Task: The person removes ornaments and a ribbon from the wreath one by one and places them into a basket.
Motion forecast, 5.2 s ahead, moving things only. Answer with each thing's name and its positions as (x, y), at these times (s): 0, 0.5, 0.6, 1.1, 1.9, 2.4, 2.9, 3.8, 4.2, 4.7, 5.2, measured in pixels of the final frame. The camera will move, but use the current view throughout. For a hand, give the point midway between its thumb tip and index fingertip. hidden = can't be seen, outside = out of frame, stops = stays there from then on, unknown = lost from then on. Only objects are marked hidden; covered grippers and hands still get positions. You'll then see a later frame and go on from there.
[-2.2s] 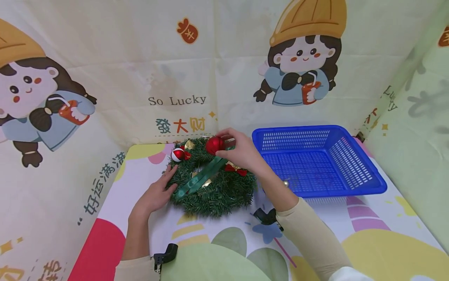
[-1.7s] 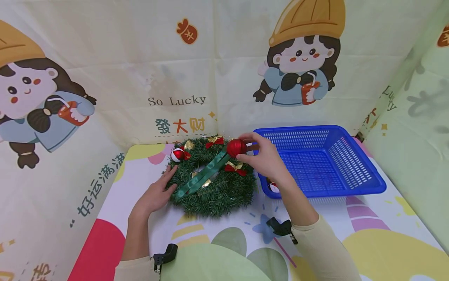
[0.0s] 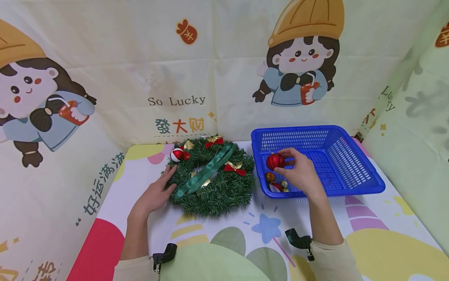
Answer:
red ribbed ball ornament: (275, 162) (279, 165) (280, 166) (282, 170) (283, 172) (280, 171) stops
right hand: (278, 162) (282, 166) (283, 166) (284, 170) (284, 171) (283, 171) (283, 170) (284, 165) (278, 161) (270, 160) (258, 163)

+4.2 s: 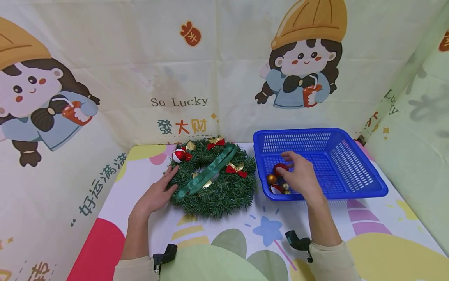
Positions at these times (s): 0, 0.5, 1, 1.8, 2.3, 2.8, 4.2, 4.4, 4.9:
right hand: (280, 163) (272, 162) (260, 164) (249, 156) (229, 153) (210, 151) (181, 151) (178, 152) (174, 153)

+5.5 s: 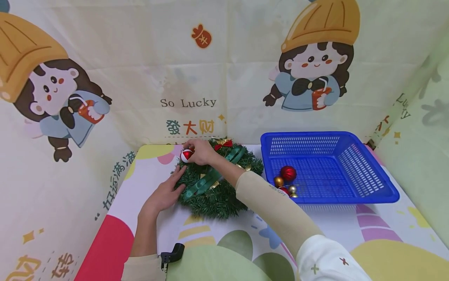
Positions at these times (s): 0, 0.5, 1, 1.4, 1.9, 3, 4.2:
red and white striped ball ornament: (187, 155) (187, 155) (188, 152) (191, 150) (197, 149) (211, 154) (242, 162)
right hand: (183, 155) (184, 155) (185, 150) (188, 150) (193, 149) (209, 154) (242, 163)

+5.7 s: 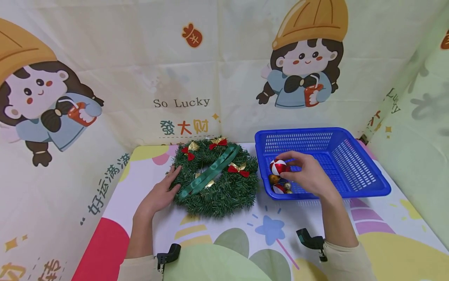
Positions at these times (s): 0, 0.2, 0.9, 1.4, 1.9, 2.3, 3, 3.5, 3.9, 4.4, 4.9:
red and white striped ball ornament: (278, 167) (281, 168) (289, 172) (295, 176) (297, 180) (293, 182) (294, 183) stops
right hand: (280, 167) (283, 168) (289, 173) (295, 178) (297, 182) (296, 182) (295, 182) (295, 182) (295, 182) (293, 177) (289, 163)

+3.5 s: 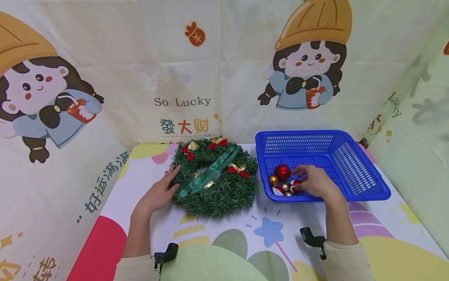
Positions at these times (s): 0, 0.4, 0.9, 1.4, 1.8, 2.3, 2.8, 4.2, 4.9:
right hand: (294, 184) (295, 184) (293, 179) (290, 165) (283, 158) (260, 154) (240, 150) (233, 145) (231, 147)

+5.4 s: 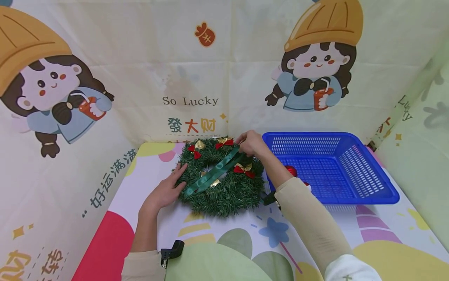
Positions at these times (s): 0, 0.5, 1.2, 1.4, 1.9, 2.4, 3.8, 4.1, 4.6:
green satin ribbon: (215, 171) (215, 171) (219, 170) (219, 169) (226, 165) (239, 162) (281, 139) (289, 138) (310, 135)
right hand: (237, 148) (235, 147) (240, 142) (242, 140) (247, 135) (254, 132) (298, 110) (310, 106) (337, 101)

